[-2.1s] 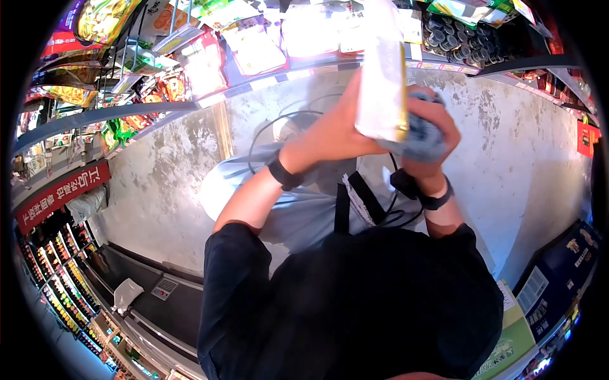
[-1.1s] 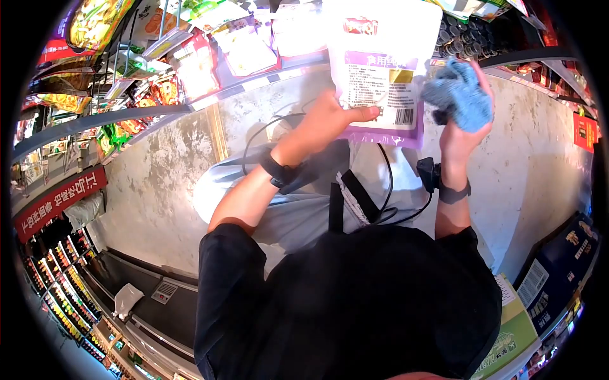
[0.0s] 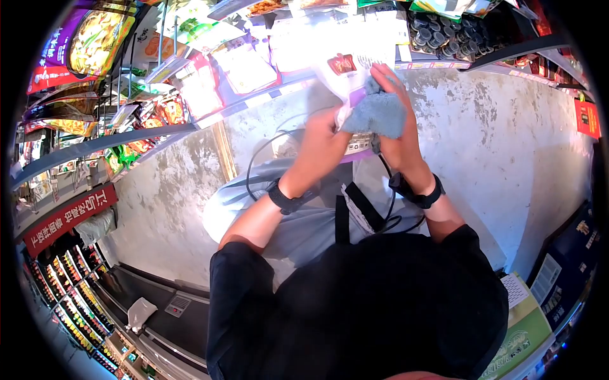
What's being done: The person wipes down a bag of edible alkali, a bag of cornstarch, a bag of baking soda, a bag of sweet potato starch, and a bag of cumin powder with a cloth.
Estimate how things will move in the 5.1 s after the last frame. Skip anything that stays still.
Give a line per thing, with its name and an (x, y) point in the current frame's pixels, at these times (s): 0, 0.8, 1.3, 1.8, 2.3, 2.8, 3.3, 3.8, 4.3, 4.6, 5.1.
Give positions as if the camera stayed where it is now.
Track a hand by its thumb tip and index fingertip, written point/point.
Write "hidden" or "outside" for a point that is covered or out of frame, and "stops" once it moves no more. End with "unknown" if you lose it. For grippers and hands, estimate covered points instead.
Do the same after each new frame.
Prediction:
blue cleaning cloth: (378, 109) (372, 110) (374, 101) (314, 148) (321, 150) (334, 125) (332, 116) (383, 101) (400, 88) (425, 102) (439, 114)
purple and white edible alkali bag: (352, 87) (344, 86) (339, 106) (269, 97) (274, 102) (309, 107) (309, 105) (347, 78) (279, 86) (245, 76) (252, 66)
left hand: (357, 123)/(359, 114) (365, 139)/(375, 118) (293, 95)/(352, 82) (317, 99)/(339, 77) (319, 104)/(335, 80) (351, 137)/(354, 117) (334, 122)/(348, 113) (317, 88)/(312, 72) (275, 92)/(276, 90) (242, 80)/(241, 87) (233, 58)/(228, 58)
right hand: (375, 113)/(376, 73) (364, 106)/(360, 63) (361, 102)/(375, 65) (302, 184)/(281, 144) (318, 186)/(290, 148) (322, 145)/(318, 95) (316, 138)/(314, 78) (363, 109)/(364, 81) (395, 88)/(395, 76) (421, 101)/(422, 90) (437, 113)/(441, 98)

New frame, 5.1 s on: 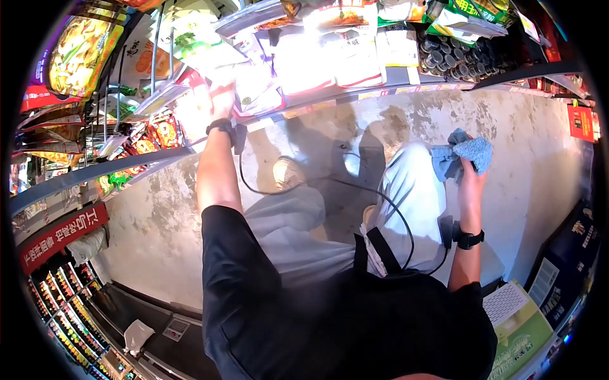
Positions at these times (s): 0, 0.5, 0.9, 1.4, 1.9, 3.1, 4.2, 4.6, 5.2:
blue cleaning cloth: (463, 155) (459, 151) (460, 147) (459, 146) (459, 144) (439, 125) (484, 141) (461, 141) (474, 180)
green and white baking powder bag: (198, 40) (198, 40) (198, 40) (199, 41) (202, 38) (233, 114) (504, 161) (463, 171) (456, 183)
left hand: (234, 78)/(228, 78) (243, 91)/(233, 98) (195, 75)/(193, 69) (223, 61)/(217, 61) (203, 54)/(216, 52) (223, 145)/(224, 139) (415, 180)/(414, 156) (397, 158)/(397, 150) (397, 155)/(396, 147)
right hand: (462, 154)/(465, 137) (457, 152)/(461, 134) (460, 145)/(463, 129) (460, 145)/(464, 127) (459, 143)/(463, 128) (436, 128)/(435, 110) (453, 142)/(452, 126) (435, 155)/(437, 138) (447, 170)/(478, 131)

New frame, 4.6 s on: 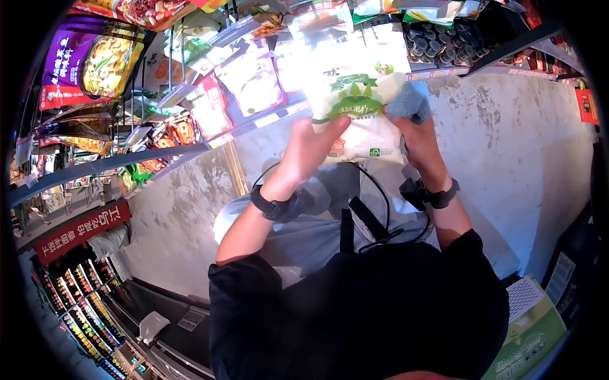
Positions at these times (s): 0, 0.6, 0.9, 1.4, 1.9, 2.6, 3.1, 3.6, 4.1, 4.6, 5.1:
blue cleaning cloth: (410, 102) (410, 126) (376, 125) (336, 142) (336, 108) (327, 116) (315, 125) (325, 122) (322, 129) (320, 139) (327, 116)
green and white baking powder bag: (358, 103) (347, 99) (333, 98) (309, 106) (304, 122) (302, 124) (292, 107) (294, 115) (288, 116) (278, 117) (287, 118)
left hand: (346, 120)/(350, 116) (340, 116)/(348, 113) (335, 117)/(338, 112) (300, 113)/(338, 106) (290, 123)/(324, 97) (286, 122)/(313, 105) (288, 118)/(313, 101) (315, 124)/(320, 107) (301, 126)/(305, 106) (281, 118)/(289, 102) (283, 123)/(287, 111)
right hand: (386, 117)/(386, 102) (381, 119)/(404, 81) (353, 125)/(378, 81) (320, 198)/(319, 114) (325, 126)/(328, 80) (315, 142)/(309, 98) (309, 151)/(289, 114) (315, 139)/(304, 109) (310, 163)/(290, 130) (312, 176)/(298, 142) (305, 142)/(306, 106)

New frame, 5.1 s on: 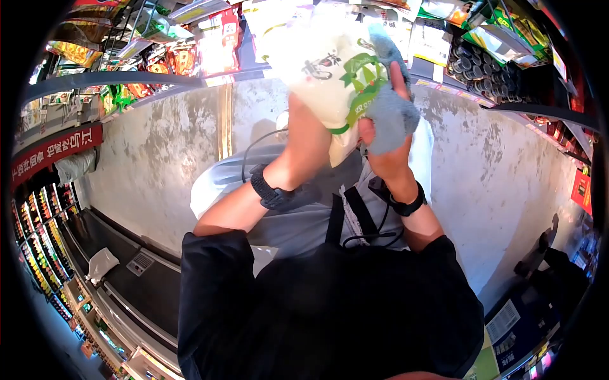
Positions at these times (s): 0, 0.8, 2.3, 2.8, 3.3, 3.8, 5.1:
blue cleaning cloth: (392, 100) (425, 98) (376, 117) (364, 132) (363, 120) (375, 102) (374, 110)
green and white baking powder bag: (338, 81) (348, 76) (332, 85) (333, 78) (330, 98) (334, 106) (329, 110)
left hand: (336, 85)/(343, 73) (336, 62)/(346, 53) (326, 86)/(377, 93) (329, 84)/(376, 86) (322, 88)/(369, 80) (323, 86)/(359, 84) (374, 147)/(374, 117)
right hand: (354, 117)/(372, 78) (388, 104)/(396, 68) (345, 166)/(355, 96) (344, 177)/(348, 109) (347, 157)/(351, 106) (356, 125)/(379, 74) (349, 144)/(368, 80)

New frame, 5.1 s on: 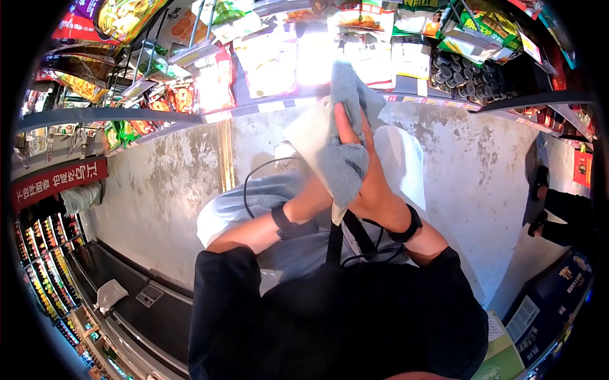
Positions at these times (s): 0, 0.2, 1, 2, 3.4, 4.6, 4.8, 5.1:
blue cleaning cloth: (347, 133) (341, 137) (449, 127) (393, 125) (337, 109) stops
green and white baking powder bag: (314, 138) (309, 137) (382, 110) (333, 123) (215, 22) (207, 15) (208, 12) (209, 10)
left hand: (357, 166)/(356, 139) (347, 153)/(344, 126) (359, 142)/(366, 129) (310, 90)/(313, 87) (210, 57)/(209, 53) (206, 48)/(200, 52) (205, 53)/(203, 55) (214, 58)/(218, 58)
right hand: (330, 165)/(338, 107) (324, 175)/(334, 120) (412, 119)/(397, 104) (353, 141)/(354, 111) (331, 111)/(334, 105) stops

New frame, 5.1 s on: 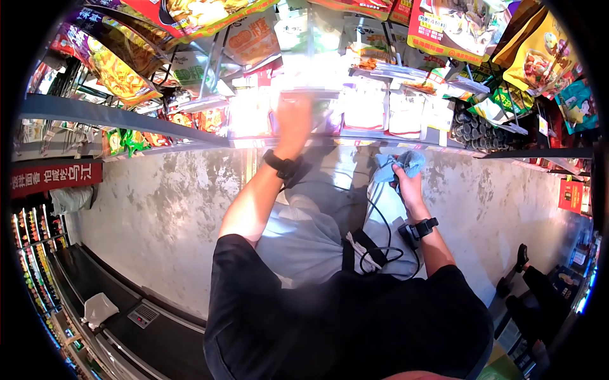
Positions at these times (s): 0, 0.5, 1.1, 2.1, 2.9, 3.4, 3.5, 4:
blue cleaning cloth: (398, 165) (406, 167) (395, 164) (397, 162) (414, 192) (448, 185) (455, 188) (463, 196)
red and white sweet potato starch bag: (251, 108) (251, 108) (253, 106) (257, 112) (371, 156) (382, 147) (390, 152) (387, 166)
left hand: (306, 97)/(307, 97) (306, 38)/(294, 43) (259, 112)/(258, 113) (256, 121)/(254, 124) (373, 195)/(370, 171) (390, 210)/(399, 197) (406, 218)/(414, 208) (411, 209)/(406, 206)
right hand: (396, 165)/(395, 158) (404, 167)/(403, 159) (393, 164)/(392, 157) (394, 160)/(394, 154) (387, 207)/(390, 183) (420, 198)/(417, 185) (429, 194)/(425, 180) (441, 207)/(439, 189)

